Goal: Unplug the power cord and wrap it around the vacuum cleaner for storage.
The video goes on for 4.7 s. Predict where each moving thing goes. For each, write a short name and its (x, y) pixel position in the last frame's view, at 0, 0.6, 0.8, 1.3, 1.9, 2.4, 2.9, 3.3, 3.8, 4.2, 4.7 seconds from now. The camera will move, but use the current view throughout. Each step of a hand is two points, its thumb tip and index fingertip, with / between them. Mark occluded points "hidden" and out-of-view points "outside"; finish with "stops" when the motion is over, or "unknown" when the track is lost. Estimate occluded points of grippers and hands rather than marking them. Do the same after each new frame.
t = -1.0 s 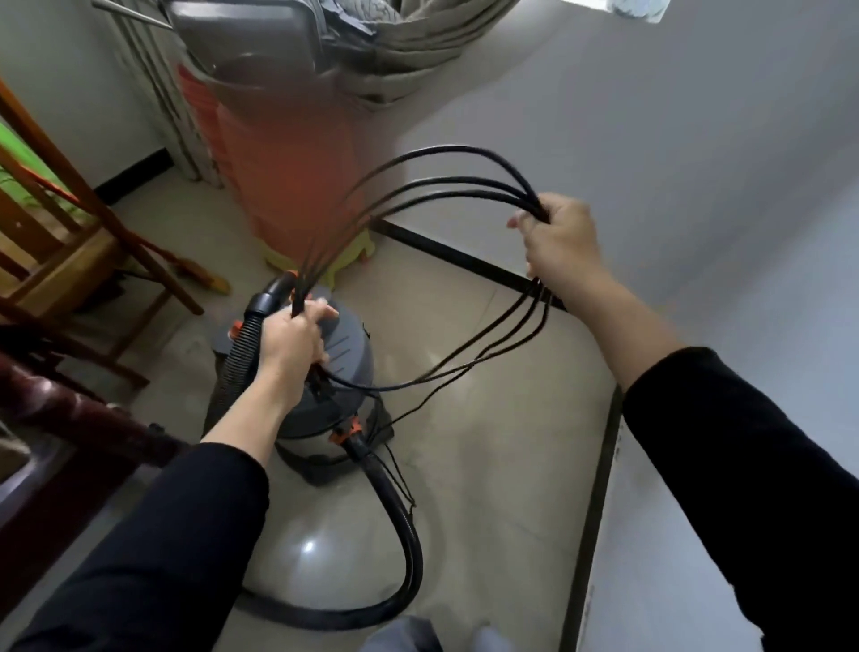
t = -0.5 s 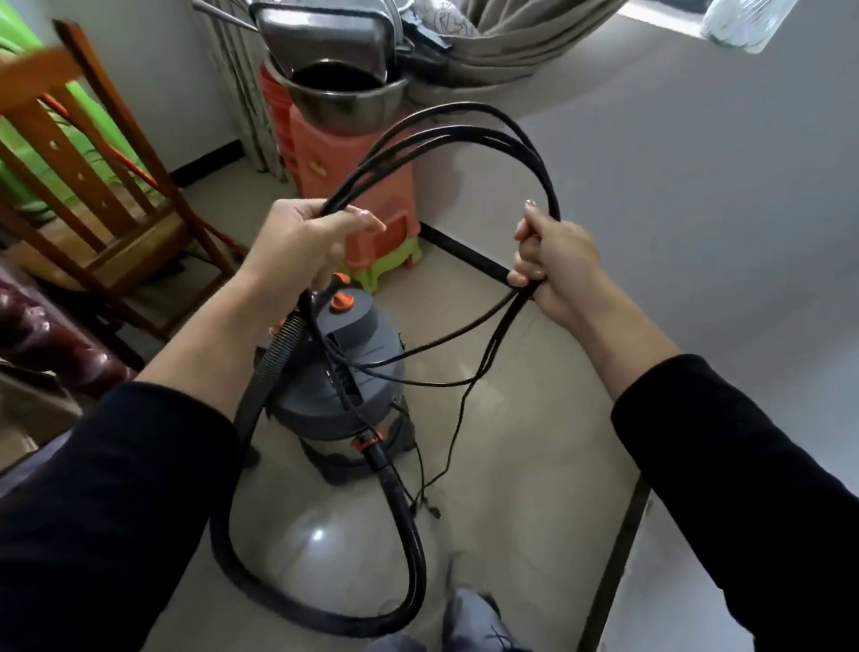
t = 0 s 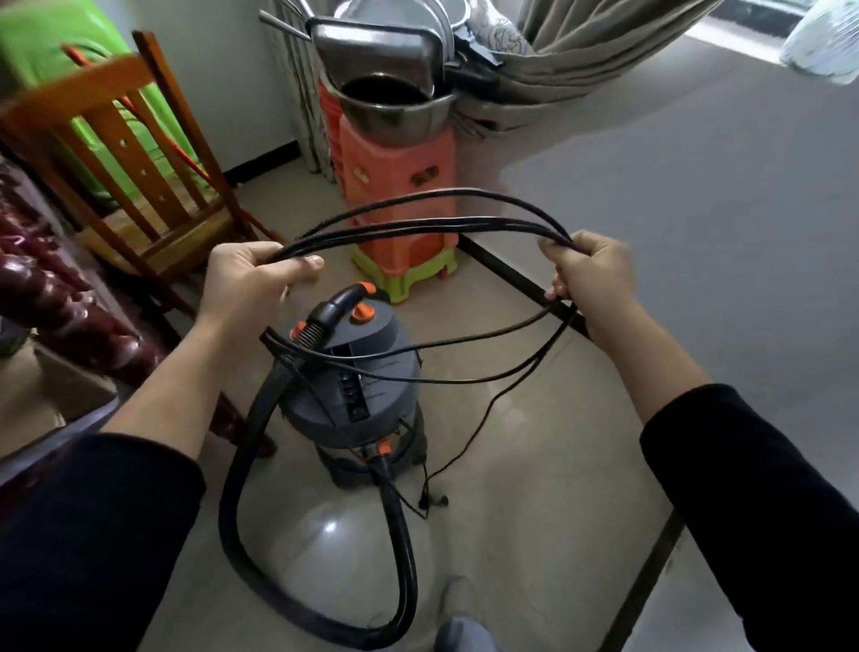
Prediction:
black power cord: (423, 289) (326, 250) (370, 254) (456, 389) (433, 366) (435, 381) (402, 386) (407, 418) (413, 415) (430, 428) (395, 455)
left hand: (320, 256)/(314, 280) (183, 157)/(151, 203) (273, 200)/(241, 231) (432, 352)/(461, 388) (403, 367)/(408, 390) (405, 360)/(407, 389) (363, 351)/(363, 382) (389, 356)/(386, 391) (391, 375)/(400, 398) (392, 378)/(399, 411) (393, 392)/(372, 443)
right hand: (537, 241)/(550, 258) (496, 383)/(519, 406) (497, 338)/(500, 382) (511, 192)/(505, 221) (569, 285)/(552, 290) (581, 305)/(579, 322) (567, 417)/(581, 395) (424, 374)/(433, 377) (425, 388)/(436, 406) (488, 310)/(480, 328) (415, 406)/(426, 421)

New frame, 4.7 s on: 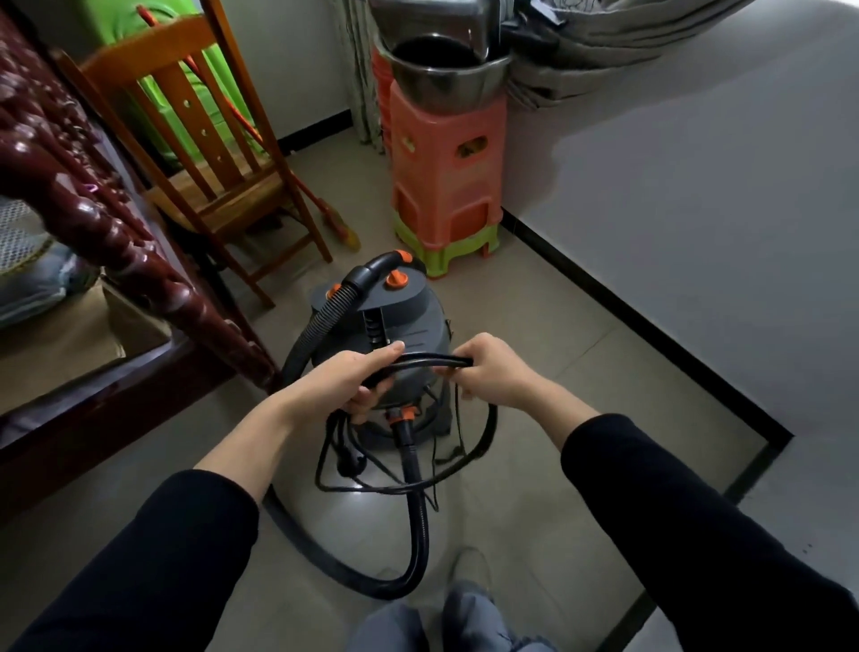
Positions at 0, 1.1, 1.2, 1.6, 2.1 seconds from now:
black power cord: (409, 410) (402, 423) (399, 421) (401, 414) (395, 359)
gray canister vacuum cleaner with hose: (384, 350) (384, 350) (384, 350) (378, 337) (371, 291)
left hand: (411, 347)/(387, 395) (352, 415)/(351, 409) (364, 415)/(349, 398) (391, 413)/(340, 375) (383, 350)/(341, 316)
right hand: (434, 367)/(444, 383) (411, 397)/(413, 393) (411, 377)/(422, 374) (385, 354)/(402, 371) (378, 297)/(400, 312)

